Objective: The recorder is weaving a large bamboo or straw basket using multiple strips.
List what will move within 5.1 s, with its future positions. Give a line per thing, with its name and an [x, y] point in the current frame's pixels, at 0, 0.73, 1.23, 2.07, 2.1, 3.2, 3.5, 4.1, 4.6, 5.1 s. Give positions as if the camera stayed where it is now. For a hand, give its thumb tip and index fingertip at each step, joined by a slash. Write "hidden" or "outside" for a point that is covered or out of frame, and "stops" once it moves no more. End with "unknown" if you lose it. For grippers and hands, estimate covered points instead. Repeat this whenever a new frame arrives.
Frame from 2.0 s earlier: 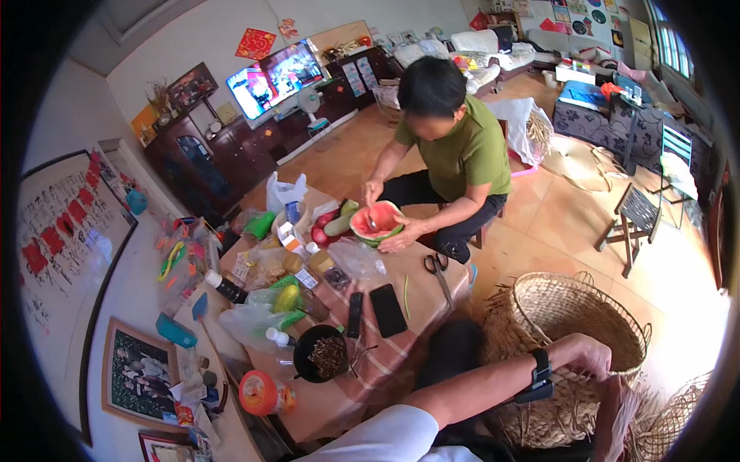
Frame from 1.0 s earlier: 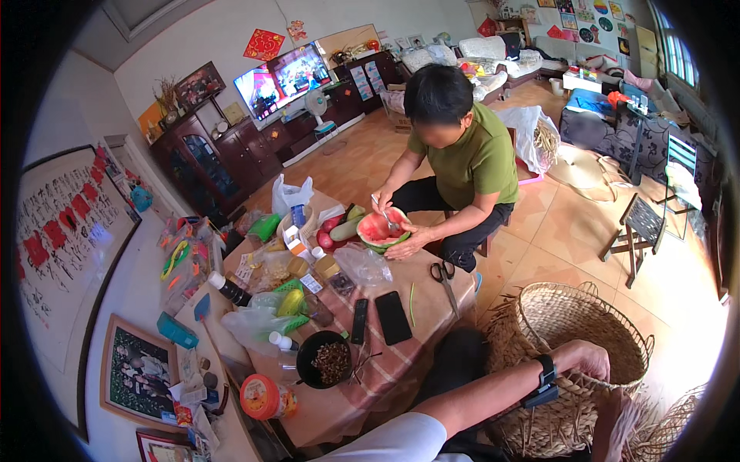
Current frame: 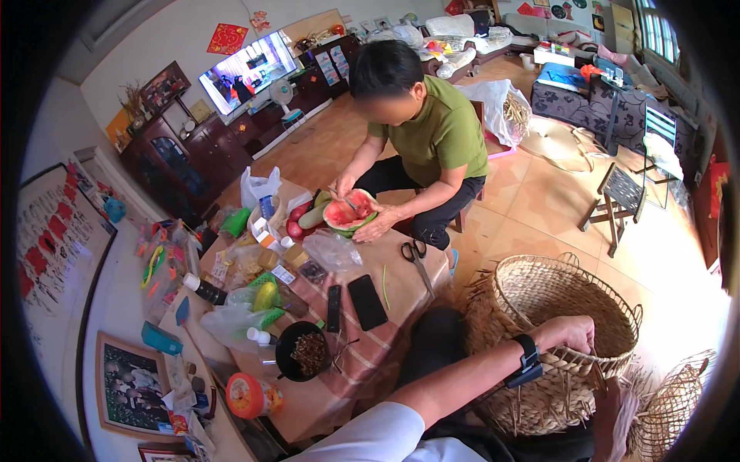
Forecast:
bunch of straw weaving strips: [590, 372] [591, 359] [562, 356] [574, 370] [573, 369] [580, 343] [583, 338] [581, 344] [574, 325] [581, 320]
left hand: [585, 359]/[585, 354] [584, 358]/[578, 351] [551, 364]/[547, 357] [553, 367]/[556, 352] [554, 367]/[555, 352] [553, 366]/[554, 349] [553, 367]/[556, 350] [555, 369]/[554, 350] [549, 364]/[552, 351] [553, 370]/[557, 354]
right hand: [601, 391]/[607, 393] [598, 362]/[610, 364] [569, 369]/[585, 369] [564, 359]/[559, 344] [562, 361]/[558, 346] [611, 291]/[614, 287] [626, 270]/[634, 264] [653, 304]/[658, 276] [575, 345]/[577, 334] [569, 356]/[561, 342]

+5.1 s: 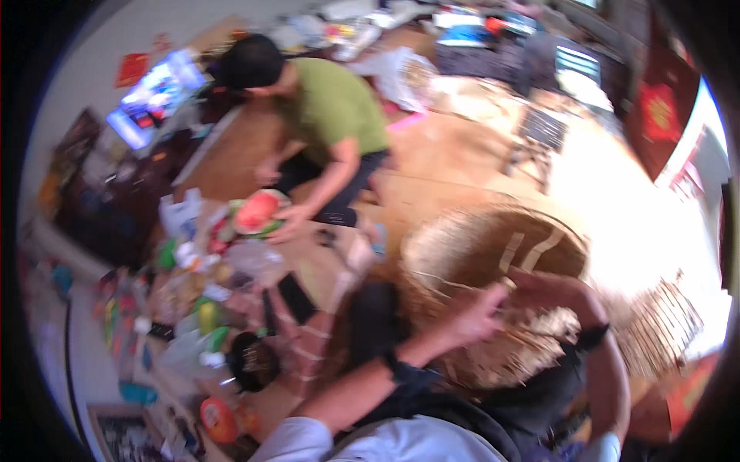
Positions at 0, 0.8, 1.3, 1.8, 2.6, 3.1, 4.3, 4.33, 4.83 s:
bunch of straw weaving strips: [516, 263] [543, 291] [535, 302] [535, 303] [531, 302] [531, 303] [517, 368] [517, 368] [549, 348]
right hand: [513, 302]/[501, 290] [611, 231]/[617, 227] [526, 317]/[527, 306] [517, 328]/[522, 310] [513, 323]/[512, 317] [505, 323]/[513, 312] [522, 385]/[516, 350] [527, 387]/[520, 353] [613, 376]/[614, 372]

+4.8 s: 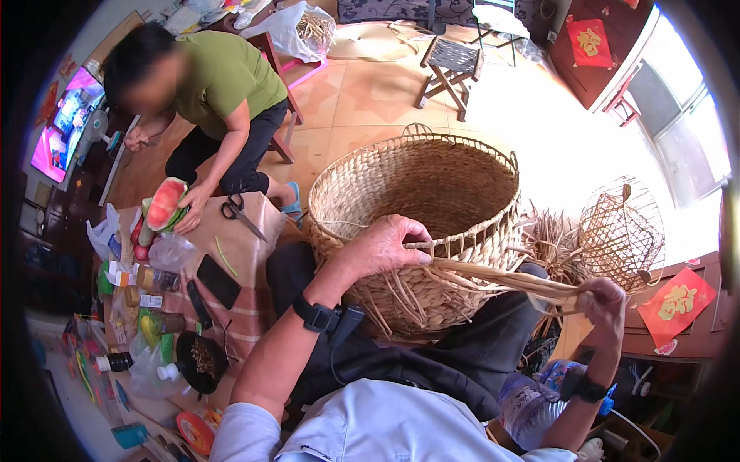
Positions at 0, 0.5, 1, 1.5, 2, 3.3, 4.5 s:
bunch of straw weaving strips: [497, 278] [481, 267] [475, 261] [468, 238] [466, 238] [450, 236] [485, 242]
left hand: [428, 263]/[425, 250] [427, 260]/[425, 250] [425, 255]/[435, 244] [449, 253]/[441, 239] [447, 248]/[442, 242] [441, 207]/[434, 197] [447, 249]/[441, 232]
right hand: [581, 300]/[581, 296] [459, 297]/[469, 281] [454, 289]/[456, 282] [467, 248]/[475, 249] [462, 253]/[458, 240] [457, 221]/[467, 205] [550, 170]/[550, 141]

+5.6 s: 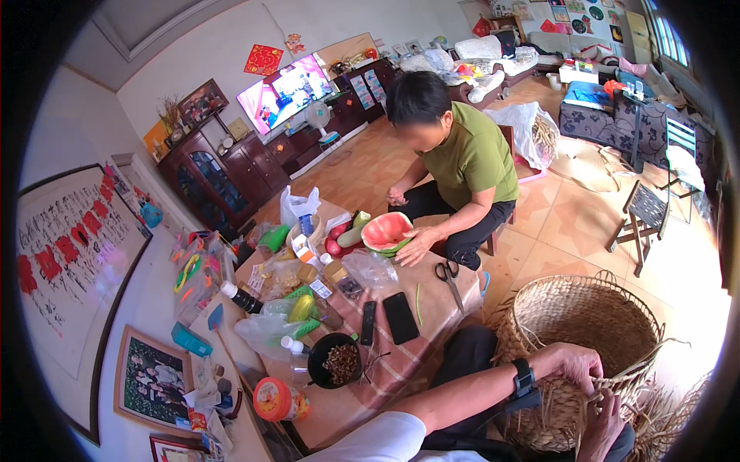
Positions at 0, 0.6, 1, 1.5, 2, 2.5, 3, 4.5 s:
large woven straw basket: [578, 360] [582, 359] [578, 356] [580, 359] [591, 370] [583, 360] [589, 369] [604, 374]
bunch of straw weaving strips: [610, 386] [611, 379] [603, 381] [600, 386] [600, 419] [589, 412] [601, 402] [579, 420]
left hand: [586, 397]/[585, 393] [584, 390]/[589, 378] [585, 392]/[592, 380] [588, 393]/[592, 382] [594, 402]/[600, 390] [603, 368]/[588, 379] [579, 390]/[584, 380] [566, 383]/[567, 363]
right hand: [596, 405]/[604, 390] [594, 406]/[599, 394] [599, 404]/[605, 384] [576, 421]/[581, 407] [653, 433]/[658, 420] [649, 430]/[650, 430] [579, 423]/[590, 410] outside

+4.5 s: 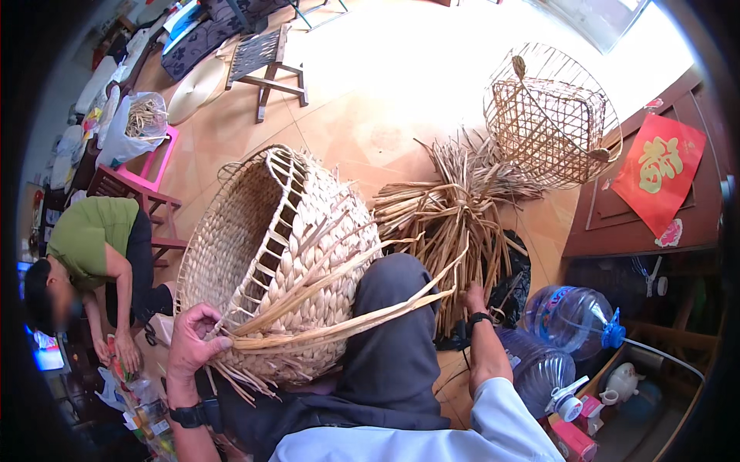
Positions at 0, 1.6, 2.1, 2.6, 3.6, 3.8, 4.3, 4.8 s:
large woven straw basket: [277, 266] [229, 295] [232, 292] [240, 295] [221, 311] [223, 311] [232, 296] [232, 296]
bunch of straw weaving strips: [312, 323] [303, 313] [302, 307] [319, 319] [279, 324] [273, 326] [293, 312] [312, 306]
single straw strip: [474, 271] hidden hidden [332, 259] [298, 308] [277, 310] [273, 279] hidden
left hand: [230, 343]/[218, 322] [258, 312]/[257, 290] [259, 305]/[260, 287] [262, 309]/[263, 295] [246, 322]/[244, 305] [247, 320]/[244, 305] [262, 308]/[253, 297] [264, 316]/[259, 294]

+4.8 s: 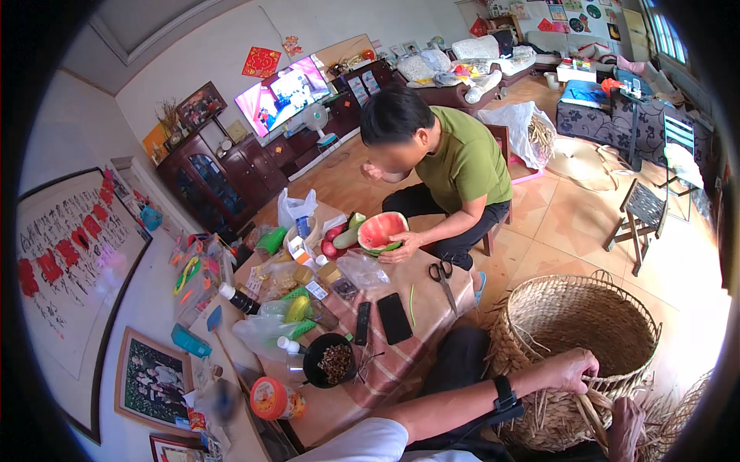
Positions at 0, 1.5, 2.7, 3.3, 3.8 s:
bunch of straw weaving strips: [594, 413] [602, 382] [602, 382] [600, 380] [595, 381]
left hand: [580, 392]/[587, 378] [589, 386]/[586, 384] [586, 389]/[587, 387] [586, 373]/[579, 369] [586, 363]/[583, 361]
right hand: [618, 412]/[619, 397] [601, 396]/[607, 389] [598, 392]/[605, 380] [599, 389]/[606, 387] [596, 413]/[605, 397]

